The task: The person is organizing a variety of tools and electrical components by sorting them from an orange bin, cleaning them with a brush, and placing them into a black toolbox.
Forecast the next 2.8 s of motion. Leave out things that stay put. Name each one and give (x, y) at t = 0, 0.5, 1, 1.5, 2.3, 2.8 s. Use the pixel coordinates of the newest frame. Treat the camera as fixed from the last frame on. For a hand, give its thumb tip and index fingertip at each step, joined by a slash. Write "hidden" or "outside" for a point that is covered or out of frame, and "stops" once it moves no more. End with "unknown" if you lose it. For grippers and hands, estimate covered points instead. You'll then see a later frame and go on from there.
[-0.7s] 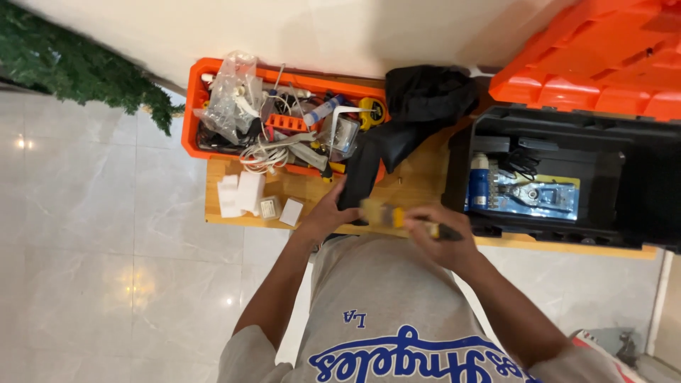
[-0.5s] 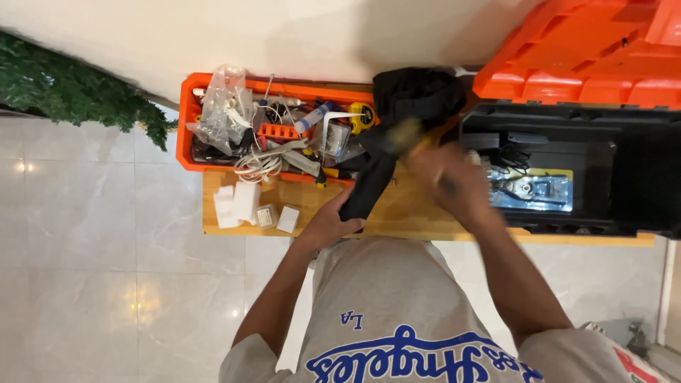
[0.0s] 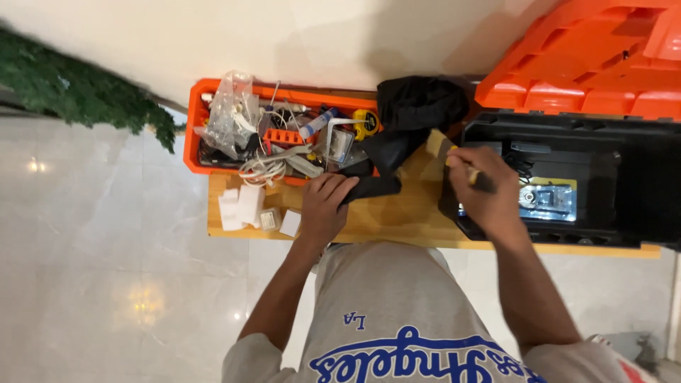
black fabric pouch: (367, 188) (375, 192) (354, 185) (372, 207) (551, 173) (529, 172)
paintbrush with yellow and black handle: (460, 164) (409, 198) (398, 220) (478, 182) (605, 195) (567, 177)
left hand: (342, 191)/(358, 176) (366, 176)/(375, 173) (328, 144)/(340, 138) (374, 159)/(397, 175) (544, 174)/(516, 146) (518, 179)/(501, 176)
right hand: (448, 160)/(445, 158) (385, 209)/(378, 198) (376, 227)/(383, 233) (453, 163)/(450, 171) (582, 195)/(585, 171) (564, 182)/(552, 169)

